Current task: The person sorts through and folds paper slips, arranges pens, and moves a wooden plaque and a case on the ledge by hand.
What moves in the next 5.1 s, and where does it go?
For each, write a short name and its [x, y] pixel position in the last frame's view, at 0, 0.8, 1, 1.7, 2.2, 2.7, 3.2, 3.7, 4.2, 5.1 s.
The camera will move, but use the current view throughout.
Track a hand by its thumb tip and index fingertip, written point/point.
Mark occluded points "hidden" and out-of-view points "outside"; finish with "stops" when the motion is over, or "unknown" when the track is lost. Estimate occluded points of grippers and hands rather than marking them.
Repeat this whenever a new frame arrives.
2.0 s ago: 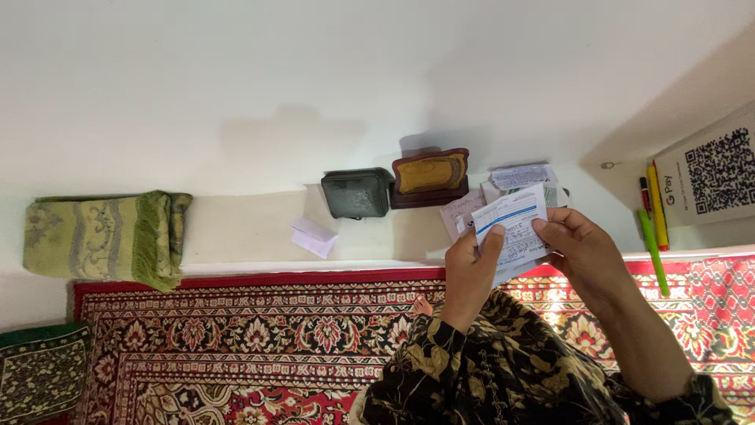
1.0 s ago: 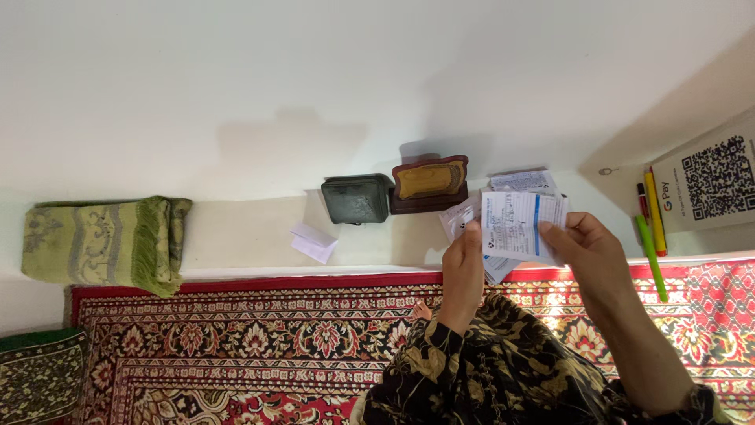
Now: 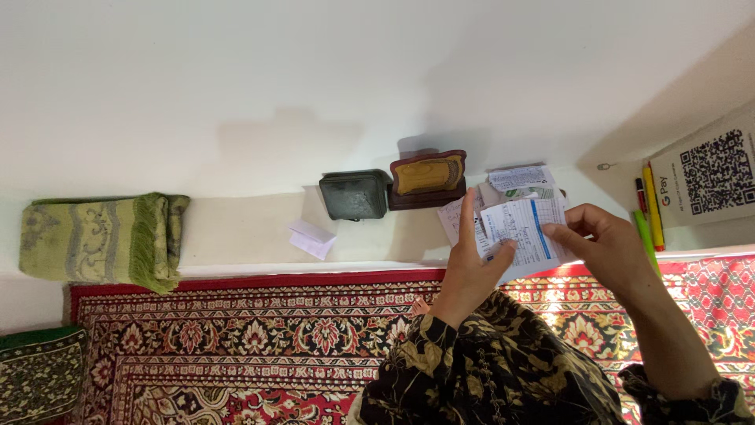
stack of blue-striped printed slips: [517, 236] [511, 241] [511, 242] [511, 242] [488, 237] [474, 232] [490, 243] [490, 212] [483, 212] [505, 232]
single blue-striped printed slip: [520, 177] [520, 177] [520, 177] [520, 177] [510, 178] [519, 170] [513, 221] [513, 232] [504, 228] [513, 241]
left hand: [511, 243]/[470, 190] [499, 242]/[466, 192] [493, 242]/[460, 190] [503, 255]/[523, 239] [482, 243]/[487, 219] [465, 234]/[473, 216] [492, 226]/[500, 224] [500, 231]/[496, 207] [483, 223]/[484, 206] [499, 231]/[503, 223]
right hand: [553, 230]/[555, 235] [533, 241]/[563, 203] [536, 231]/[550, 206] [532, 237]/[522, 222] [531, 177]/[531, 160] [541, 167]/[543, 157] [533, 224]/[532, 222] [523, 233]/[517, 231] [516, 239]/[508, 233] [525, 234]/[518, 224]

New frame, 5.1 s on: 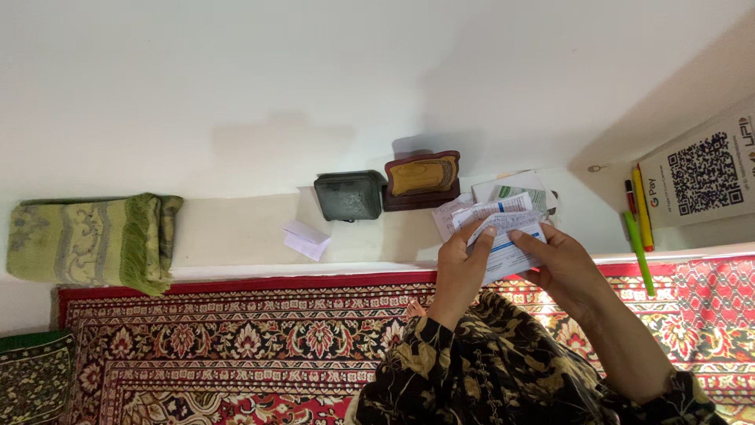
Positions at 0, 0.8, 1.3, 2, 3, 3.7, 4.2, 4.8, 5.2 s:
stack of blue-striped printed slips: [498, 231] [497, 240] [475, 234] [465, 237] [486, 242] [505, 240] [513, 242] [508, 253] [512, 241]
single blue-striped printed slip: [505, 241] [500, 238] [480, 232] [467, 237] [489, 242] [507, 240] [513, 245] hidden hidden
green printed folded paper: [524, 197] [524, 197] [524, 197] [511, 199] [579, 187] [553, 185] stops
left hand: [492, 231]/[495, 223] [493, 236]/[499, 218] [462, 231]/[459, 203] [451, 237]/[450, 213] [470, 236]/[469, 208] [492, 241]/[492, 228] [493, 242]/[501, 235] [479, 248]/[487, 243] [480, 254]/[489, 251]
right hand: [517, 234]/[511, 224] [514, 238]/[507, 231] [493, 254]/[488, 255] [517, 216]/[521, 195] [588, 198]/[583, 189] [526, 229]/[523, 227] [532, 234]/[523, 226] [532, 239]/[534, 244] [571, 213]/[535, 209]

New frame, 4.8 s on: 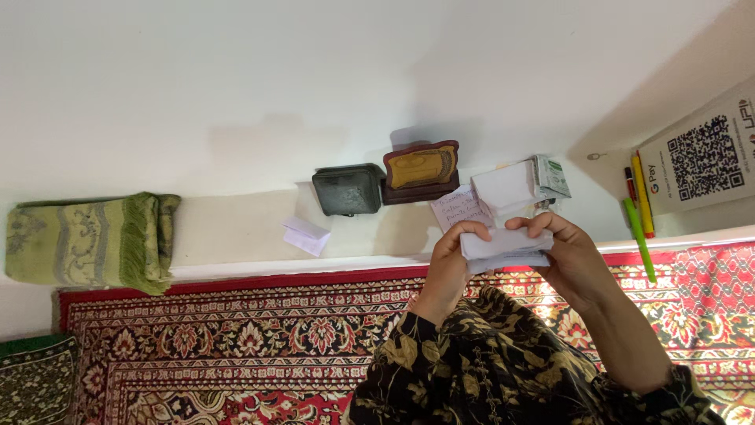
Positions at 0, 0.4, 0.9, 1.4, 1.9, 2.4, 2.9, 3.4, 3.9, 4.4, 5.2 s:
stack of blue-striped printed slips: [507, 247] [510, 234] [535, 236] [533, 248] [533, 245] [566, 251] [562, 234] [515, 225] [449, 218] [328, 234] [253, 229]
left hand: [478, 243]/[485, 237] [478, 249]/[487, 246] [498, 261]/[514, 261] [508, 234]/[518, 254] [515, 236]/[513, 239] [545, 256]/[531, 261] [536, 255]/[531, 269] [501, 240]/[505, 236] [441, 240]/[438, 238] [330, 247]/[341, 246] [290, 268]/[290, 256]
right hand: [531, 232]/[533, 237] [570, 205]/[534, 202] [548, 221]/[544, 201] [533, 230]/[521, 215] [529, 227]/[507, 222] [574, 216]/[554, 220] [571, 203]/[552, 204] [514, 230]/[498, 230] [454, 231]/[453, 236] [355, 241]/[360, 247] [289, 233]/[295, 230]

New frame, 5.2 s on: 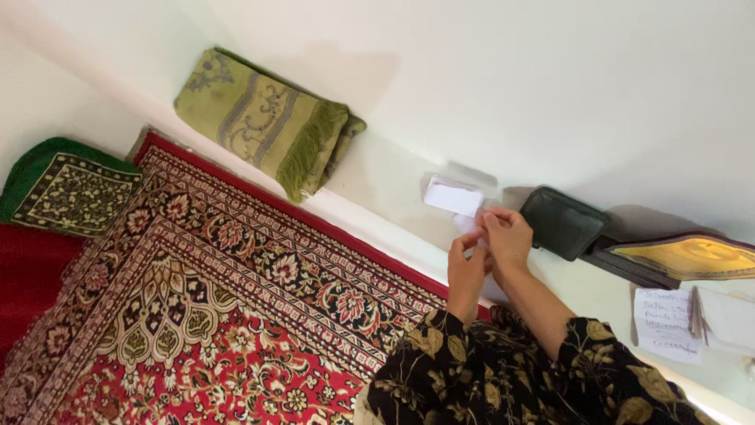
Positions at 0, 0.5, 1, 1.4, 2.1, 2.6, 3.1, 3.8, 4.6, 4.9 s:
bundle of folded white sheets: [725, 319] [725, 319] [725, 319] [725, 319] [690, 287] [678, 346] [632, 315] [695, 309] [624, 301] [680, 321]
folded white paper: hidden hidden hidden hidden hidden [724, 291] [733, 290] outside outside [731, 317]
left hand: [483, 247]/[479, 235] [537, 240]/[541, 235] [704, 329]/[713, 321] [676, 326]/[676, 312] [649, 303]/[651, 298] [706, 339]/[698, 338] [637, 310]/[630, 305] [703, 315]/[697, 299] [620, 287]/[628, 281] [691, 303]/[678, 270]
right hand: [490, 213]/[491, 213] [558, 235]/[552, 230] [729, 340]/[724, 329] outside/[754, 347] [739, 329]/[707, 315] [741, 343]/[717, 360] [730, 321]/[741, 302] outside outside outside

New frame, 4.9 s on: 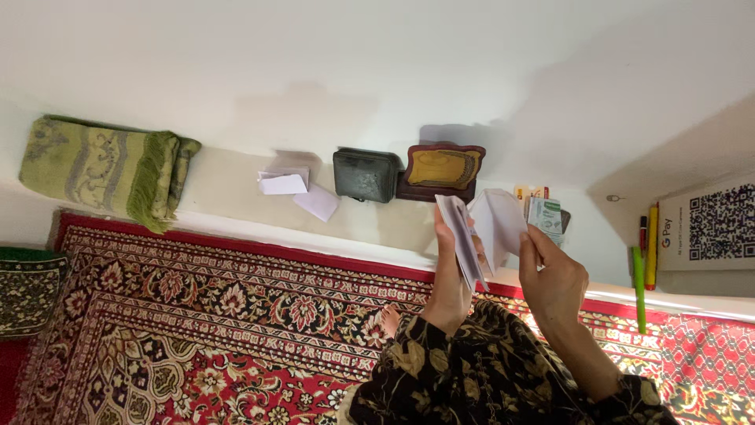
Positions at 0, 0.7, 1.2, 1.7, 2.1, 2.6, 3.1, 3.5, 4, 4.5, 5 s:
green printed folded paper: [545, 218] [545, 218] [545, 218] [545, 218] [539, 216] [544, 221] [491, 254] [487, 257] [471, 252] [481, 257] [483, 261]
bundle of folded white sheets: [460, 242] [465, 232] [459, 238] [461, 227] [473, 247] [481, 251] [480, 238] [475, 239] [454, 239] [469, 243] [471, 250]
folded white paper: [501, 224] [506, 224] [480, 234] hidden hidden hidden hidden hidden hidden hidden hidden
yellow-orange printed card: [530, 196] [530, 196] [530, 196] [530, 196] [530, 196] [530, 196] [530, 196] [530, 196] [530, 196] [537, 211] [520, 216]
left hand: [437, 227]/[448, 198] [443, 223]/[431, 202] [448, 227]/[463, 227] [462, 231]/[466, 226] [453, 242]/[451, 216] [469, 248]/[481, 237] [454, 230]/[485, 233] [478, 251]/[481, 236] [452, 248]/[461, 240] [466, 255]/[474, 248] [468, 259]/[475, 253]
right hand: [526, 238]/[530, 224] [520, 240]/[527, 225] [502, 252]/[503, 237] [473, 274]/[468, 246] [526, 236]/[548, 215] [559, 223]/[562, 216] [514, 259]/[505, 243] [504, 261]/[494, 248] [513, 247]/[538, 214] [508, 244]/[537, 214] [511, 241]/[530, 203]

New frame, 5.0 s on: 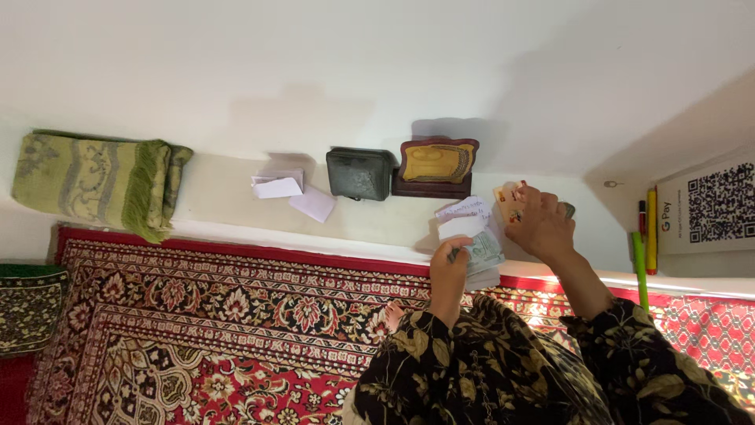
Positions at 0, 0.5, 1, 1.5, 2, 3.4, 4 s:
green printed folded paper: [480, 251] [477, 252] [480, 254] [441, 255] [320, 263] [308, 215] [308, 215]
bundle of folded white sheets: [467, 241] [466, 239] [466, 240] [432, 238] [330, 247] [315, 216] [315, 216]
yellow-orange printed card: [512, 203] [517, 232] [547, 219] [460, 236] [324, 245] [318, 200] [318, 200]
handwritten paper note: [468, 213] [468, 213] [468, 213] [468, 213] [468, 213] [468, 213] [486, 225]
left hand: [466, 250]/[472, 244] [465, 250]/[470, 241] [465, 251]/[473, 242] [433, 242]/[441, 231] [337, 254]/[321, 234] [399, 236]/[390, 221] [474, 250]/[479, 265]
right hand: [508, 231]/[526, 191] [511, 273]/[525, 230] [558, 234]/[559, 228] [482, 245]/[476, 244] [359, 257]/[362, 225] [405, 228]/[406, 221] [521, 242]/[523, 242]

